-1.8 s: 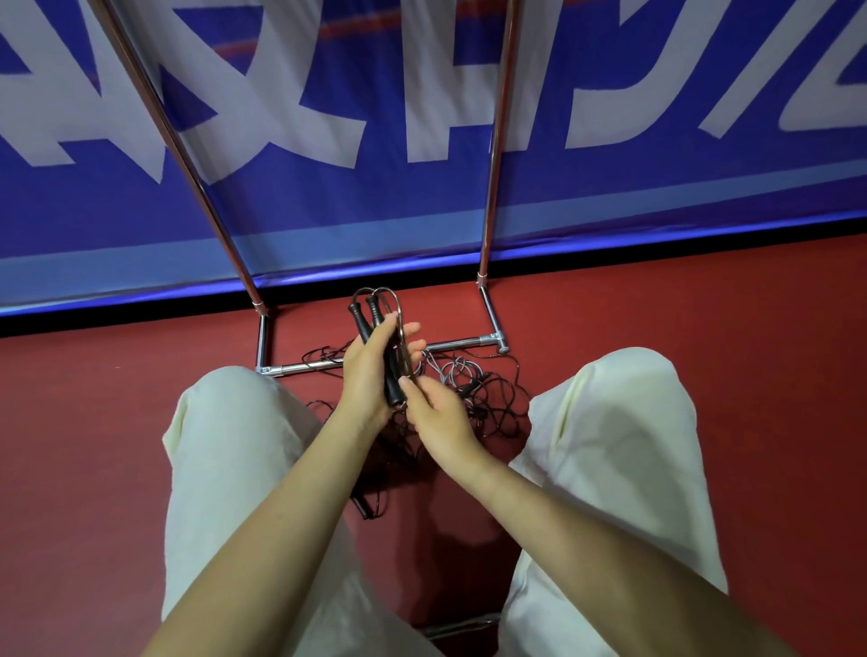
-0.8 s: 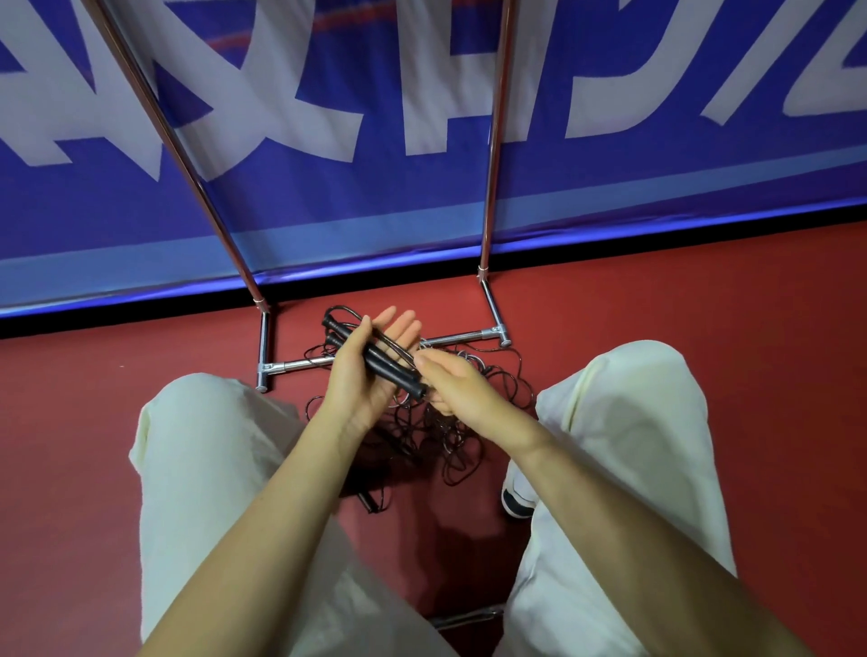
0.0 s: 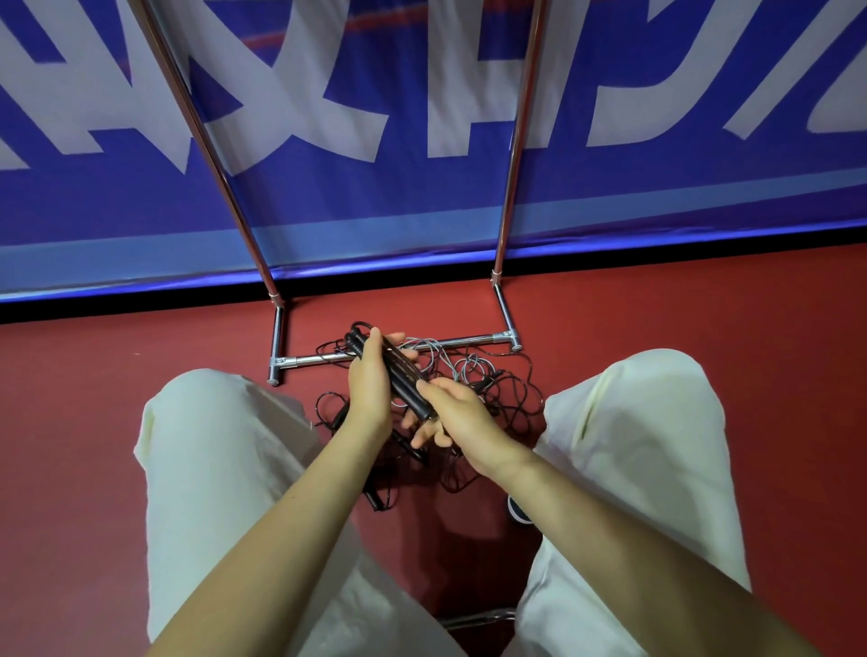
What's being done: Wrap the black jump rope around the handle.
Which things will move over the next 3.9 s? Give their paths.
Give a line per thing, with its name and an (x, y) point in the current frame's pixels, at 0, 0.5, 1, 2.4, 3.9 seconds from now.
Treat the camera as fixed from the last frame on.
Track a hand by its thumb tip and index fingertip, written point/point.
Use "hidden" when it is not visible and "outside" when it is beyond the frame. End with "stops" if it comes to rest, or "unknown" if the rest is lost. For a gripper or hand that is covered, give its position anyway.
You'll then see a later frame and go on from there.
black jump rope: (394, 373) (409, 371) (405, 371) (420, 385) (365, 351)
left hand: (377, 331)/(407, 340) (425, 346)/(437, 380) (419, 347)/(425, 381) (443, 368)/(446, 389) (376, 331)/(387, 348)
right hand: (417, 383)/(412, 397) (438, 364)/(428, 379) (442, 372)/(433, 395) (452, 389)/(462, 395) (403, 418)/(408, 410)

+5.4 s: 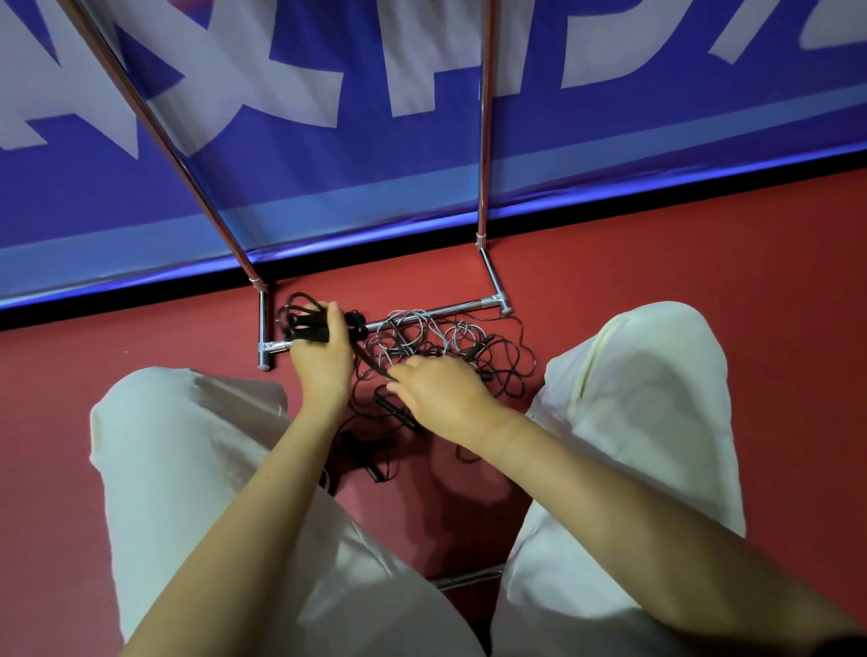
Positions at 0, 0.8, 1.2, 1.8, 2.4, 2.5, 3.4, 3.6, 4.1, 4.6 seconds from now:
black jump rope: (327, 325) (368, 339) (330, 345) (384, 353) (371, 340) (364, 338) (326, 333) (347, 333) (383, 370) (389, 366)
left hand: (333, 306)/(344, 316) (384, 320)/(383, 332) (333, 328)/(340, 335) (405, 336)/(408, 358) (372, 311)/(383, 324) (368, 309)/(379, 324) (308, 312)/(334, 323) (330, 311)/(361, 328) (394, 344)/(389, 376) (409, 338)/(405, 360)
right hand: (388, 376)/(396, 371) (437, 318)/(453, 333) (396, 406)/(401, 406) (438, 332)/(434, 350) (407, 362)/(409, 402) (398, 366)/(398, 407) (401, 381)/(404, 388) (397, 390)/(376, 406) (429, 377)/(431, 368) (422, 348)/(437, 371)

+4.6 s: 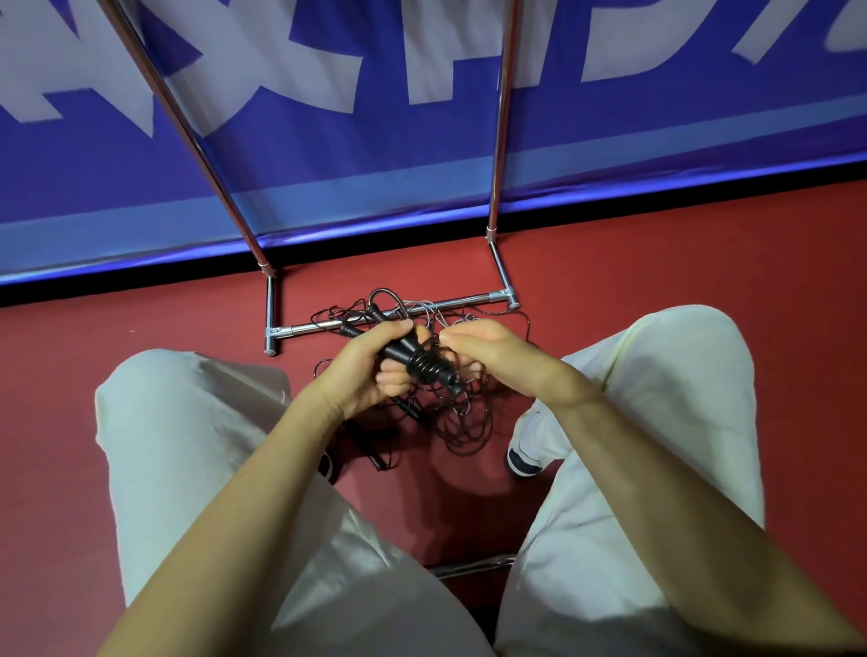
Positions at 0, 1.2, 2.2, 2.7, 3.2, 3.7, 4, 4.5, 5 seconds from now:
black jump rope: (404, 352) (384, 328) (399, 351) (357, 399) (386, 372) (386, 374) (388, 370) (364, 369) (345, 352)
left hand: (425, 325)/(420, 347) (381, 305)/(377, 328) (412, 327)/(396, 346) (372, 380)/(361, 395) (401, 346)/(391, 363) (400, 338)/(393, 360) (411, 342)/(404, 355) (384, 347)/(380, 352) (359, 324)/(348, 329)
right hand: (436, 336)/(451, 359) (424, 381)/(416, 374) (423, 367)/(418, 381) (411, 411)/(413, 403) (432, 366)/(443, 369) (429, 356)/(437, 363) (429, 351)/(433, 364) (436, 353)/(425, 341) (439, 368)/(442, 378)

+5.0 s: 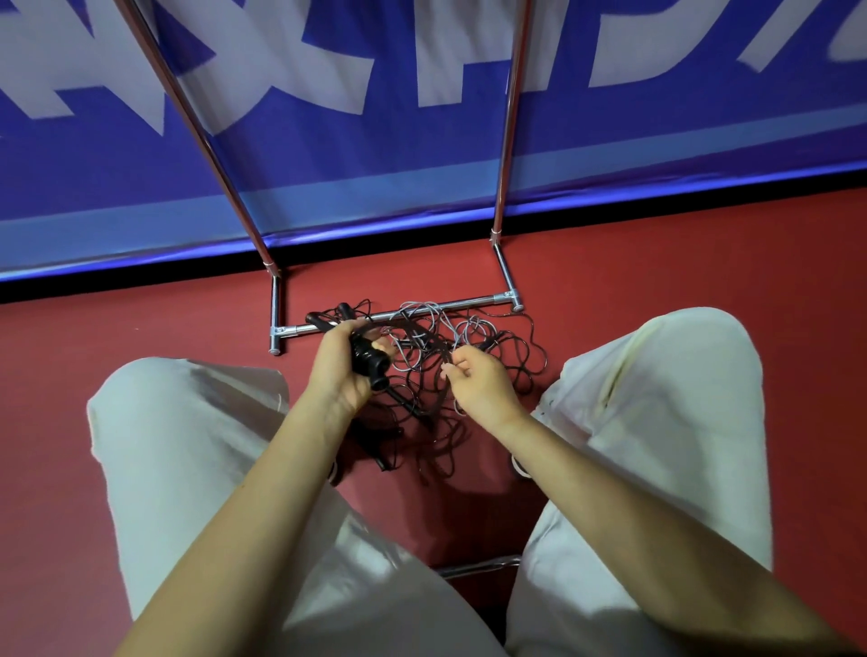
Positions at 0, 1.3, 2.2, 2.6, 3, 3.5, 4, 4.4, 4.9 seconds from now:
black jump rope: (358, 351) (378, 354) (376, 353) (410, 355) (411, 350) (431, 324) (448, 331) (445, 333) (404, 326)
left hand: (372, 324)/(362, 328) (392, 326)/(383, 331) (400, 330)/(391, 352) (407, 300)/(450, 300) (399, 295)/(434, 323) (425, 319)/(443, 315) (436, 325)/(462, 334) (429, 318)/(474, 342) (394, 312)/(415, 325)
right hand: (450, 369)/(452, 379) (432, 338)/(424, 328) (426, 383)/(412, 406) (427, 326)/(431, 335) (420, 323)/(425, 341) (445, 302)/(456, 322) (452, 287)/(433, 298) (447, 290)/(433, 303) (421, 327)/(422, 322)

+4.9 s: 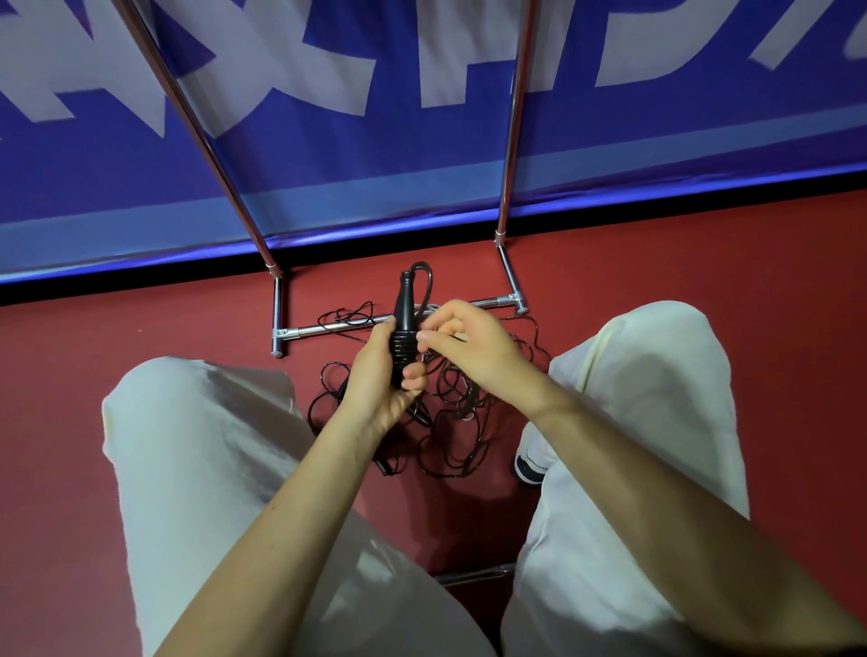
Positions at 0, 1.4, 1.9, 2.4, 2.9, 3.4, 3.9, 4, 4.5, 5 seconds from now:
black jump rope: (404, 335) (428, 337) (444, 333) (460, 330) (467, 327) (439, 349) (416, 336) (416, 336) (433, 338) (414, 332)
left hand: (394, 320)/(415, 334) (418, 317)/(455, 336) (413, 317)/(430, 356) (454, 345)/(468, 347) (446, 340)/(480, 356) (427, 311)/(467, 343) (394, 310)/(431, 326) (394, 308)/(436, 323) (421, 312)/(467, 354) (396, 321)/(436, 334)
right hand: (421, 336)/(422, 331) (436, 314)/(439, 316) (456, 296)/(464, 332) (471, 287)/(481, 325) (472, 286)/(467, 304) (438, 305)/(446, 333) (438, 327)/(449, 344) (423, 323)/(444, 335) (426, 320)/(441, 324) (423, 324)/(440, 331)

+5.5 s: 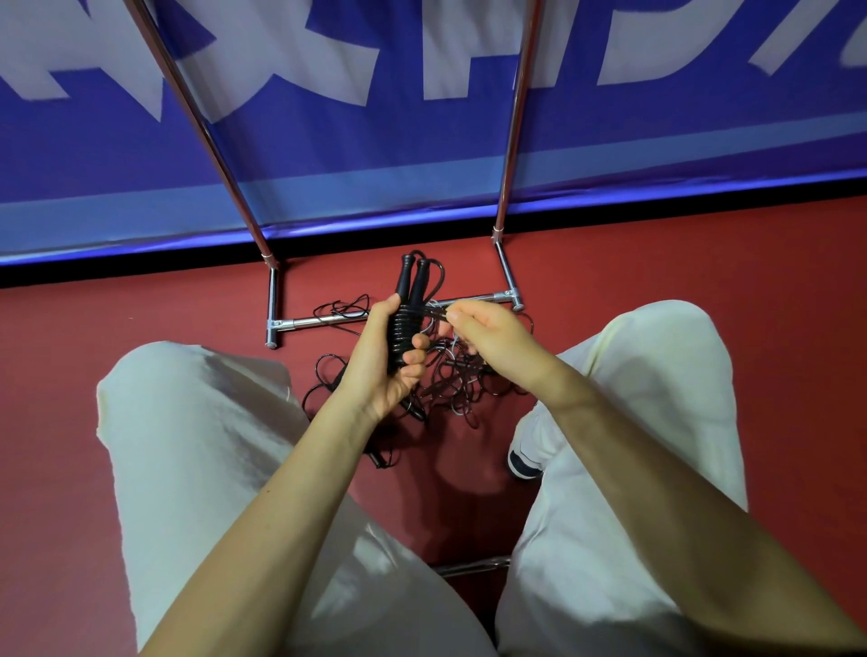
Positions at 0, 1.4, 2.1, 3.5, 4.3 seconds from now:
black jump rope: (405, 321) (412, 341) (422, 349) (402, 327) (426, 352)
left hand: (401, 296)/(422, 318) (411, 305)/(440, 326) (416, 294)/(455, 358) (394, 296)/(419, 322) (420, 306)/(451, 375)
right hand: (449, 313)/(441, 336) (444, 319)/(444, 326) (430, 319)/(427, 328) (439, 314)/(446, 330) (434, 335)/(444, 351)

